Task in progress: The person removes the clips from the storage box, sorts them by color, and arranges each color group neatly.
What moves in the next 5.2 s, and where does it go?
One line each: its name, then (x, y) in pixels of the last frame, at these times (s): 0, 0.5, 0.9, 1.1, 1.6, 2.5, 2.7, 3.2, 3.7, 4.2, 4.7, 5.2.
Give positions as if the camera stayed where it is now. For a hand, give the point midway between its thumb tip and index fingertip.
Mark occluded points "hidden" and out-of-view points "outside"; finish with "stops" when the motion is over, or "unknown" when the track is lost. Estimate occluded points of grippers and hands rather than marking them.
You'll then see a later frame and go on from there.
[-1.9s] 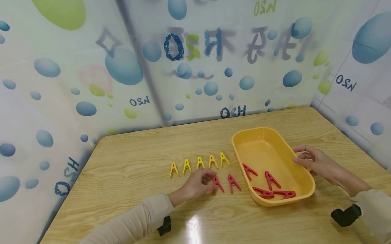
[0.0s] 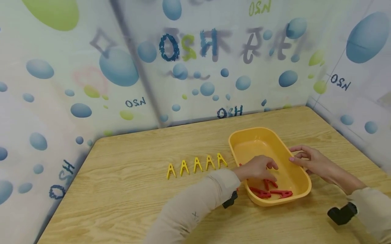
red plastic clip: (269, 183) (271, 183) (272, 179) (272, 179) (273, 177) (266, 162) (261, 161) (226, 159) (200, 178) (200, 186) stops
left hand: (274, 175) (271, 177) (272, 171) (270, 173) (273, 174) (267, 158) (260, 157) (226, 153) (199, 173) (197, 180) (197, 180) (198, 176)

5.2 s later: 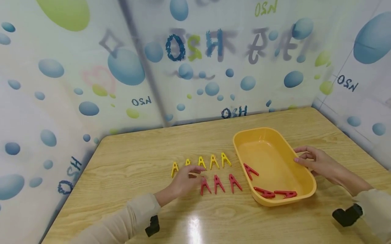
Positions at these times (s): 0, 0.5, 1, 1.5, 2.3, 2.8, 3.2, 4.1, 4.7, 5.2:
red plastic clip: (287, 194) (287, 194) (287, 194) (287, 194) (286, 190) (281, 186) (278, 183) (280, 182) (281, 168) (257, 168)
left hand: (203, 175) (241, 166) (284, 180) (289, 191) (285, 191) (280, 187) (277, 183) (279, 181) (283, 165) (257, 164)

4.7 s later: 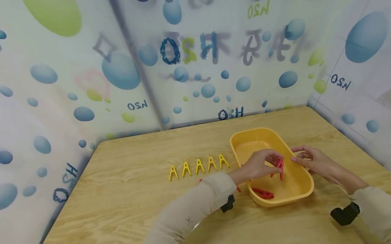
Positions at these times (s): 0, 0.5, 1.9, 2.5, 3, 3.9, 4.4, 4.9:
red plastic clip: (279, 168) (254, 169) (186, 193) (188, 192) (188, 192) (188, 186) stops
left hand: (280, 165) (254, 164) (185, 188) (185, 187) (184, 187) (245, 182) (271, 188) (273, 192)

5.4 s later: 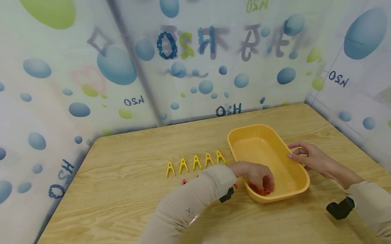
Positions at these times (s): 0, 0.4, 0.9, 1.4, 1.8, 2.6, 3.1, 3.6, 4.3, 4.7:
red plastic clip: (265, 191) (268, 183) (268, 177) (268, 178) (270, 176) (248, 170) (198, 183) (169, 192) stops
left hand: (264, 194) (268, 185) (269, 174) (269, 179) (271, 177) (248, 168) (199, 180) (168, 187) stops

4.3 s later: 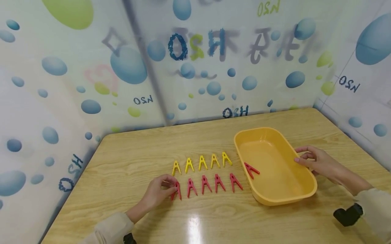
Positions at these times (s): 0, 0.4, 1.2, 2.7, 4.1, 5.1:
red plastic clip: (250, 169) (250, 169) (250, 169) (250, 169) (273, 175) (274, 169)
left hand: (174, 186) (173, 185) (206, 173) (262, 172) (271, 175) (268, 166)

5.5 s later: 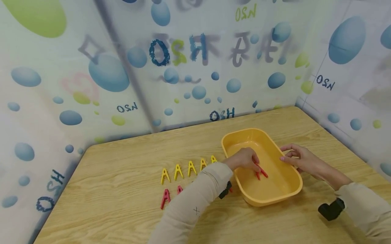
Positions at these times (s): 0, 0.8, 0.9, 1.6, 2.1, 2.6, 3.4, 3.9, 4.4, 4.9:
red plastic clip: (260, 171) (263, 166) (262, 163) (239, 154) (215, 160) (182, 175) (150, 190) (150, 199) stops
left hand: (256, 168) (261, 160) (260, 158) (239, 149) (215, 153) (181, 169) (148, 183) (148, 190) stops

